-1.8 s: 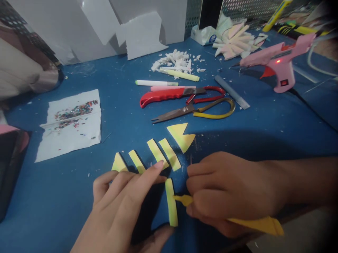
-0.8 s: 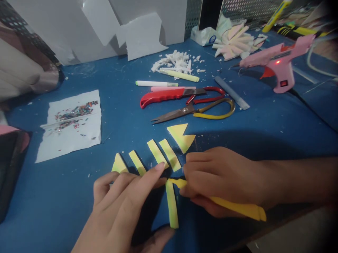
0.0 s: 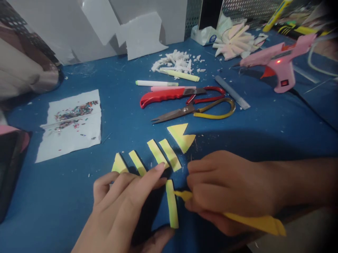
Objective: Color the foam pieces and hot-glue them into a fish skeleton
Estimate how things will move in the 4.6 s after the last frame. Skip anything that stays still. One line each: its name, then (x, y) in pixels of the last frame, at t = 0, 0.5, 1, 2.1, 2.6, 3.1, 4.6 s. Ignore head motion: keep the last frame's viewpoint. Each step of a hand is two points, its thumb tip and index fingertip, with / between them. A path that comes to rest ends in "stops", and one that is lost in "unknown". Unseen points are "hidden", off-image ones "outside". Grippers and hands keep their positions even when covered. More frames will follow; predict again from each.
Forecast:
yellow marker: (231, 215) (222, 204) (239, 240) (237, 170) (221, 176) (231, 197) (240, 213)
yellow-green foam strip: (172, 204) (172, 204) (172, 204) (145, 155) stops
yellow-green foam strip: (157, 154) (157, 154) (157, 154) (156, 153) (173, 190) stops
left hand: (157, 208)/(160, 167) (157, 208)/(158, 167) (158, 209)/(158, 167) (153, 162)/(145, 112) (170, 198)/(164, 147) (163, 199)/(164, 149) (166, 201)/(165, 150)
right hand: (198, 202)/(201, 209) (195, 203)/(196, 207) (209, 243)/(208, 240) (212, 182)/(199, 169) (204, 173)/(208, 179) (214, 196)/(230, 209) (223, 213)/(250, 219)

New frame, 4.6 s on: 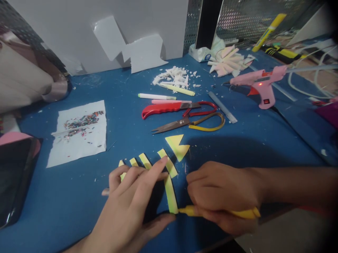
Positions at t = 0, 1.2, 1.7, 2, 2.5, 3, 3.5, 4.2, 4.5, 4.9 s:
yellow marker: (219, 212) (216, 204) (216, 208) (214, 206) (214, 194) (205, 177) (207, 180) (211, 191) stops
left hand: (163, 203)/(164, 160) (161, 199)/(163, 160) (166, 200)/(163, 163) (165, 199)/(161, 161) (165, 199)/(159, 158) (166, 198)/(157, 157) stops
right hand: (208, 212)/(225, 216) (203, 204)/(213, 208) (202, 208)/(210, 210) (203, 215)/(211, 216) (203, 198)/(206, 202) (192, 178)/(197, 183) (194, 179)/(199, 185) (198, 191)/(200, 198) (198, 191)/(199, 196) (197, 187)/(199, 195)

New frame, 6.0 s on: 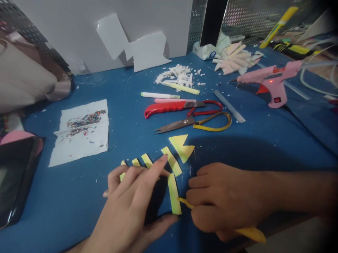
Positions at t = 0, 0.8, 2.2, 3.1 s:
yellow marker: (223, 223) (228, 215) (223, 171) (217, 163)
yellow-green foam strip: (174, 195) (175, 194) (161, 161) (163, 169)
left hand: (171, 200)/(164, 159) (170, 200)/(163, 159) (164, 178)/(149, 126) (172, 170)/(167, 128)
right hand: (206, 233)/(204, 222) (210, 210)/(204, 217) (209, 171)/(197, 166) (212, 154)/(208, 166)

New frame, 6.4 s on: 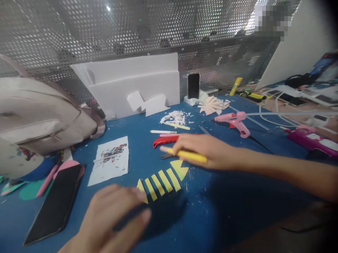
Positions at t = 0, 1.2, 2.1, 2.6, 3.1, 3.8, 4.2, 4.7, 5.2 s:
yellow marker: (185, 155) (178, 129) stops
left hand: (126, 208)/(138, 206) (149, 203)/(144, 168) (154, 199)/(152, 167) (140, 148)/(140, 141) (143, 118)/(141, 114) (147, 119)/(146, 115) (146, 118)/(146, 113) (143, 105)/(141, 102) (121, 90)/(120, 92)
right hand: (181, 161)/(176, 157) (192, 198)/(168, 160) (180, 197)/(162, 169) (176, 188)/(161, 164) (163, 100)/(154, 95) (152, 68)/(146, 69) (151, 70)/(146, 71) (147, 81)/(145, 80) (135, 95)/(135, 99)

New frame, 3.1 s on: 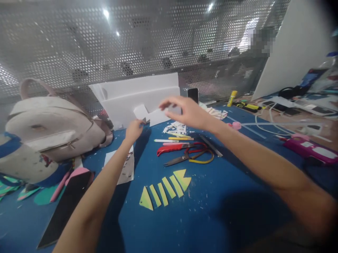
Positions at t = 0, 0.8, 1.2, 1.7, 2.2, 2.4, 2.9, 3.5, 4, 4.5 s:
thin clear thread: hidden hidden hidden hidden (139, 114) (138, 127) (158, 178) (150, 153) (150, 135) (145, 136)
left hand: (148, 127)/(145, 124) (151, 129)/(150, 125) (151, 128)/(150, 124) (148, 116)/(146, 114) (132, 106)/(131, 107) (122, 127)/(122, 129) (138, 195)/(142, 193) (138, 154)/(136, 164) (150, 138)/(149, 136) (146, 138)/(148, 135)
right hand: (167, 114)/(160, 110) (158, 88)/(153, 89) (157, 89)/(153, 91) (153, 97)/(151, 96) (142, 109)/(142, 113) (150, 124)/(151, 126) (178, 168)/(177, 172) (164, 152)/(164, 150) (154, 133)/(151, 125) (206, 160)/(202, 153)

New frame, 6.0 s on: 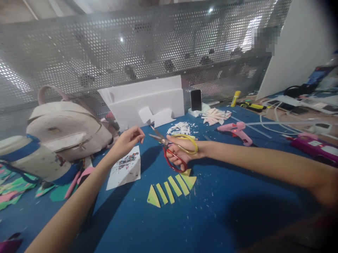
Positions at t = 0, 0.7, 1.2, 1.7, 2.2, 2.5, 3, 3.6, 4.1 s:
scissors with red and yellow handles: (167, 143) (208, 158) (205, 162) stops
thin clear thread: (145, 135) hidden hidden hidden hidden (153, 174) (166, 177) (170, 183) (171, 180)
left hand: (145, 136)/(147, 134) (138, 154)/(138, 157) (140, 166)/(139, 173) (132, 177)/(132, 185) (139, 174)/(140, 182) (146, 172)/(145, 178) (138, 188)/(143, 189) (147, 197)/(149, 196) (145, 194)/(149, 195)
right hand: (165, 135)/(174, 157) (212, 166)/(224, 163) (161, 146)/(159, 140) (146, 123)/(146, 119) (145, 154)/(143, 151) (158, 168)/(159, 170) (190, 164)/(187, 168) (196, 176)/(192, 177) (196, 173)/(196, 176)

